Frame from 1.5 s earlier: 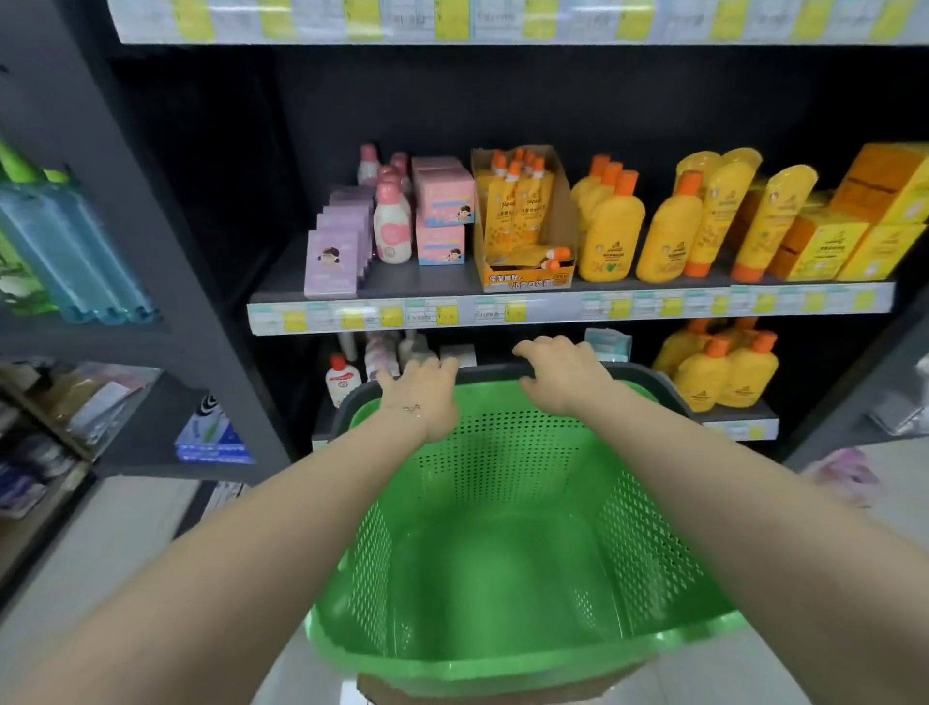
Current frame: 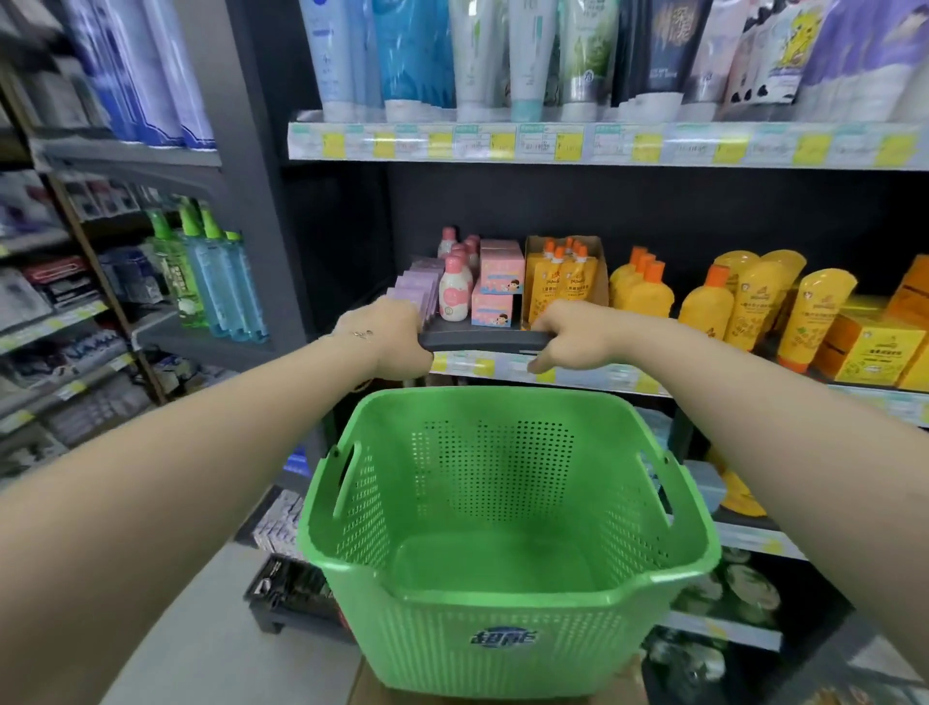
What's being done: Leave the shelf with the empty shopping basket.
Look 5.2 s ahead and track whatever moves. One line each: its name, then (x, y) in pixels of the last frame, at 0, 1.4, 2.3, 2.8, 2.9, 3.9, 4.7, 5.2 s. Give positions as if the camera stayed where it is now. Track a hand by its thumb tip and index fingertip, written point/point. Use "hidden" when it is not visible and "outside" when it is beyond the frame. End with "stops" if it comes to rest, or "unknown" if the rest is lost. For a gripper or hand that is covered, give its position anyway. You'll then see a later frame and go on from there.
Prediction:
green plastic shopping basket: (505, 523) outside outside hidden hidden hidden hidden hidden
left hand: (423, 353)/(412, 354) outside unknown
right hand: (525, 369)/(546, 363) outside unknown

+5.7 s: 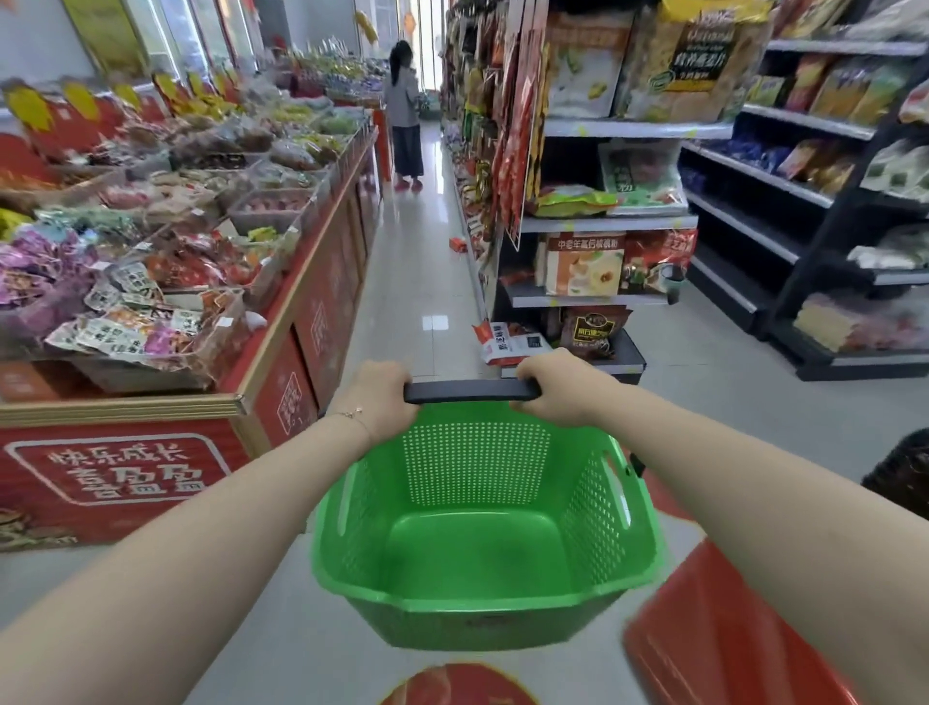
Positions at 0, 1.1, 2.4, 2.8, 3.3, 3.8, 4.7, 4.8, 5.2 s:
green plastic shopping basket: (485, 517) (419, 281) (402, 213) (405, 206) (401, 202) (401, 208) (406, 238) (406, 241) (408, 246)
left hand: (409, 394)/(404, 401) (381, 243)/(379, 244) (381, 203)/(379, 202) (386, 200)/(384, 198) (384, 196)/(382, 194) (386, 206)/(385, 206) (391, 236)/(392, 236) (391, 239)/(391, 239) (390, 246)/(392, 246)
right hand: (511, 401)/(528, 397) (436, 241)/(438, 236) (417, 203)/(417, 200) (419, 198)/(418, 196) (415, 197)/(414, 194) (413, 206)/(414, 203) (417, 238)/(418, 238) stops

